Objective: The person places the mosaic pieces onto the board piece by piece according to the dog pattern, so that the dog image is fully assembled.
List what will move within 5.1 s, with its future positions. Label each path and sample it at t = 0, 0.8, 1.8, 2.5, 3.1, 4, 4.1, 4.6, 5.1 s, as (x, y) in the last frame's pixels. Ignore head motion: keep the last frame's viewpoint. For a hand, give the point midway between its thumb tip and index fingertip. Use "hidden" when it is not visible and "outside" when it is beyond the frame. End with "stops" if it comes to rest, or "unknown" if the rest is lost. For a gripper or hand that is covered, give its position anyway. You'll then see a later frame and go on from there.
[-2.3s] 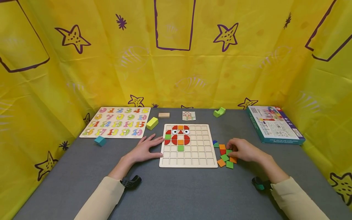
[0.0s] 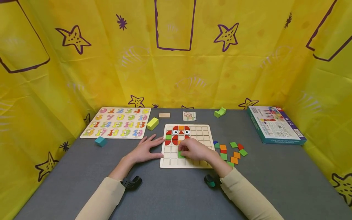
green square tile: (224, 157) hidden hidden (224, 157) (217, 154) (188, 159) (186, 159) (181, 160) (181, 162)
right hand: (177, 155) (183, 150) (214, 154) (220, 159) (215, 154) (185, 158) (182, 159) (177, 160) (177, 163)

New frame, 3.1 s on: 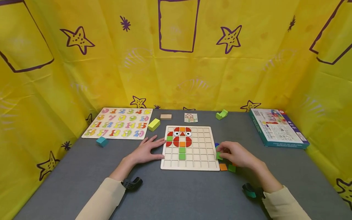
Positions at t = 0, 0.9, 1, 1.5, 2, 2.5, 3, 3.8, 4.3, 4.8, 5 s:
green square tile: (219, 156) (189, 161) (187, 161) (182, 161) stops
green square tile: (235, 147) (235, 147) (235, 147) (235, 147) (235, 147) (235, 147) (235, 147) (235, 147) (235, 146) (233, 146) (229, 144)
right hand: (217, 156) (186, 160) (183, 160) (178, 162) (178, 164) (183, 159) (203, 147) (230, 145) (233, 149) (230, 146) (227, 143)

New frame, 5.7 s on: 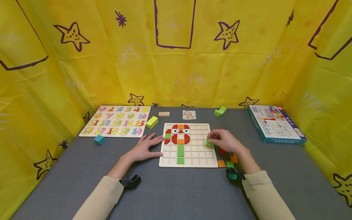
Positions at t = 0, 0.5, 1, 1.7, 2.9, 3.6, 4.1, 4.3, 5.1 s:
green square tile: (209, 143) (222, 138) (224, 139) hidden hidden (224, 140) stops
orange square tile: (223, 147) (223, 147) (223, 147) (223, 147) (215, 146) (189, 147) stops
right hand: (207, 141) (220, 137) (223, 140) (220, 148) (212, 144) (186, 146) (184, 148) (184, 148) (199, 147)

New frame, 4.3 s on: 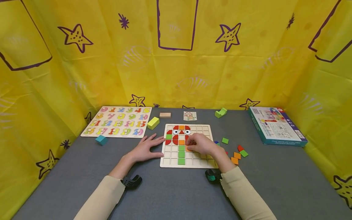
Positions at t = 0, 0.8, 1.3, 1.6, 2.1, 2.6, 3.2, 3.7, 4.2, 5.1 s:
orange square tile: (222, 165) (222, 165) (222, 165) (222, 165) (222, 164) (222, 164) (211, 157) (196, 155) (188, 153) (188, 155)
right hand: (185, 149) (200, 148) (212, 156) (217, 162) (219, 167) (219, 163) (208, 156) (193, 154) (185, 153) (196, 148)

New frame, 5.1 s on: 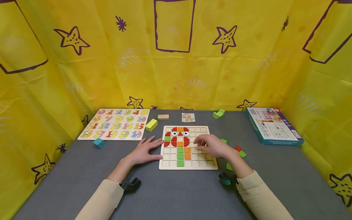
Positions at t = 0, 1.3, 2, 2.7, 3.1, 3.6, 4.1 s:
orange square tile: (236, 156) (236, 156) (235, 157) (235, 156) (227, 152) (207, 148) (194, 148)
right hand: (195, 149) (234, 154) (232, 158) (233, 155) (224, 151) (203, 147) (191, 148)

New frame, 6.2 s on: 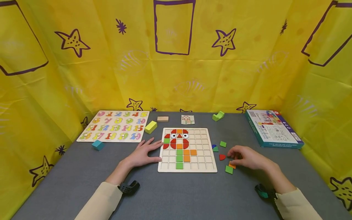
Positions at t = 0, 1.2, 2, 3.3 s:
orange square tile: (232, 165) (230, 162) (206, 157) (194, 158)
right hand: (228, 161) (228, 162) (203, 156) (190, 159)

